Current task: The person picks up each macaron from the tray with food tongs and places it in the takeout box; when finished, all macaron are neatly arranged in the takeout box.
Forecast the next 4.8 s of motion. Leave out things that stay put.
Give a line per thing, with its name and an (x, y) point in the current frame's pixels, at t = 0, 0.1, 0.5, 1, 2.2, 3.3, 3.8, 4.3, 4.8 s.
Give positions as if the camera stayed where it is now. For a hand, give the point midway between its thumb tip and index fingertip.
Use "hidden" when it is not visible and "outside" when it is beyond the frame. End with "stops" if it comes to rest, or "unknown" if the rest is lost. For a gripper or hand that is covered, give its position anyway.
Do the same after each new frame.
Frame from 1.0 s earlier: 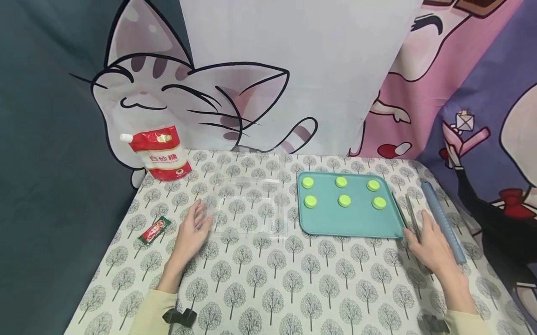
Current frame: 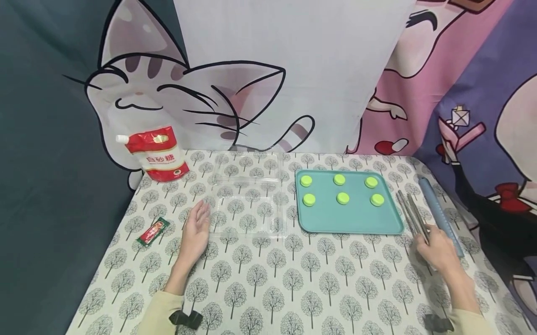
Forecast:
metal food tongs: (417, 222) (417, 222) (414, 217) (404, 221) (399, 210) (323, 196) (283, 201) (255, 202) (249, 201)
green macaron: (378, 199) (378, 199) (378, 199) (378, 199) (374, 186) (294, 179) (255, 190) (229, 199) (224, 201)
right hand: (426, 230) (430, 229) (426, 229) (414, 232) (409, 224) (334, 204) (292, 207) (264, 207) (257, 205)

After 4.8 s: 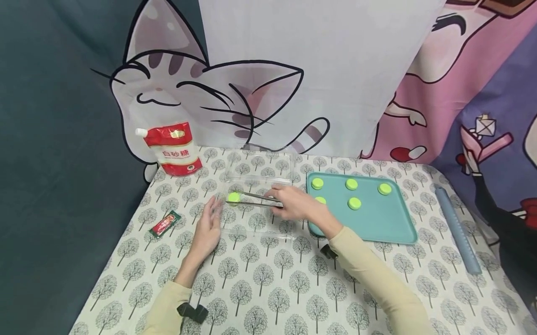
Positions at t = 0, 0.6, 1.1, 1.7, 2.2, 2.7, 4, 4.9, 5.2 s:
metal food tongs: (259, 200) (277, 193) (313, 190) (352, 197) (371, 213) (380, 224) (346, 201) (290, 206) (284, 206)
green macaron: (355, 203) (355, 203) (355, 203) (355, 203) (355, 203) (355, 203) (316, 177) (261, 195) (258, 201)
right hand: (266, 204) (286, 199) (321, 197) (361, 206) (381, 223) (389, 234) (353, 209) (296, 211) (292, 213)

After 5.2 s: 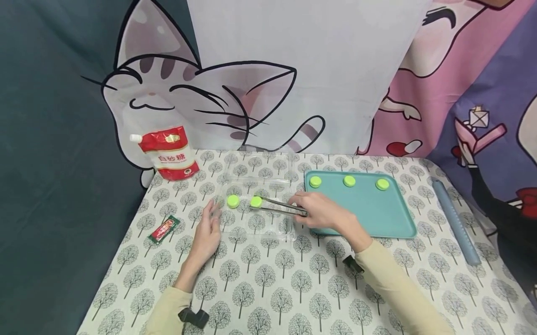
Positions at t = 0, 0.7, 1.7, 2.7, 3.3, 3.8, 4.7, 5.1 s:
metal food tongs: (283, 207) (287, 205) (343, 201) (349, 219) (348, 204) (323, 201) (299, 205) (301, 205)
green macaron: (319, 200) (319, 200) (319, 200) (319, 201) (316, 185) (290, 185) (272, 204) (273, 204)
right hand: (290, 213) (298, 210) (353, 209) (358, 229) (358, 215) (333, 210) (308, 210) (309, 209)

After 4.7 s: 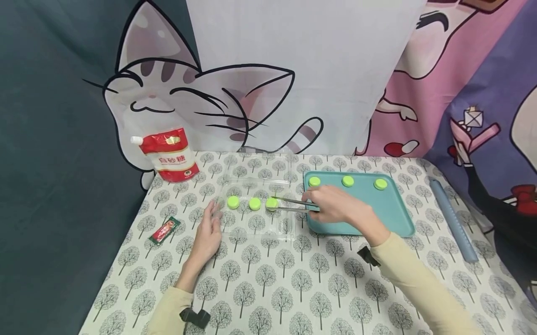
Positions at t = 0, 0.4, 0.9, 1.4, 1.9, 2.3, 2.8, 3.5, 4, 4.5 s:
metal food tongs: (298, 205) (300, 204) (318, 197) (341, 190) (341, 192) (342, 194) (338, 190) (295, 200) (267, 214) (257, 220)
green macaron: (315, 181) (315, 181) (315, 181) (315, 181) (315, 181) (317, 182) (310, 174) (263, 188) (238, 211) (229, 219)
right hand: (307, 209) (308, 208) (328, 205) (349, 198) (349, 200) (351, 202) (348, 199) (304, 207) (279, 220) (266, 224)

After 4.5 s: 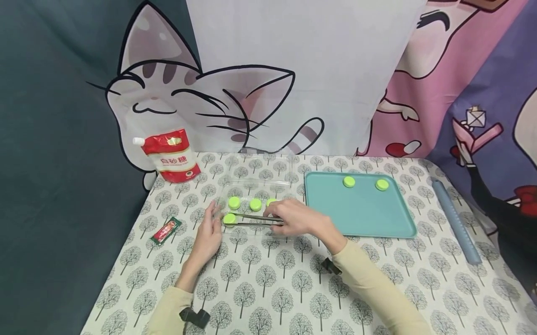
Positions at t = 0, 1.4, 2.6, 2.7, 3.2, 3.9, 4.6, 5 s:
metal food tongs: (258, 221) (292, 206) (369, 199) (370, 200) (370, 203) (371, 199) (355, 193) (336, 196)
green macaron: (349, 181) (349, 181) (349, 181) (349, 181) (349, 181) (349, 177) (325, 166) (302, 172)
right hand: (267, 225) (302, 213) (376, 209) (378, 209) (379, 211) (380, 210) (365, 205) (345, 208)

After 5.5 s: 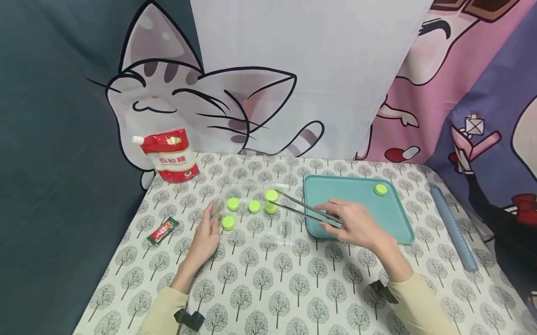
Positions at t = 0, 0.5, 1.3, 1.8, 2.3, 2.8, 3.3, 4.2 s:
metal food tongs: (307, 210) (289, 222) (288, 226) (301, 217) (340, 199) (380, 198) (398, 210) (398, 214)
green macaron: (272, 195) (255, 219) (251, 225) stops
right hand: (317, 219) (301, 228) (297, 232) (310, 223) (348, 210) (386, 210) (405, 219) (407, 224)

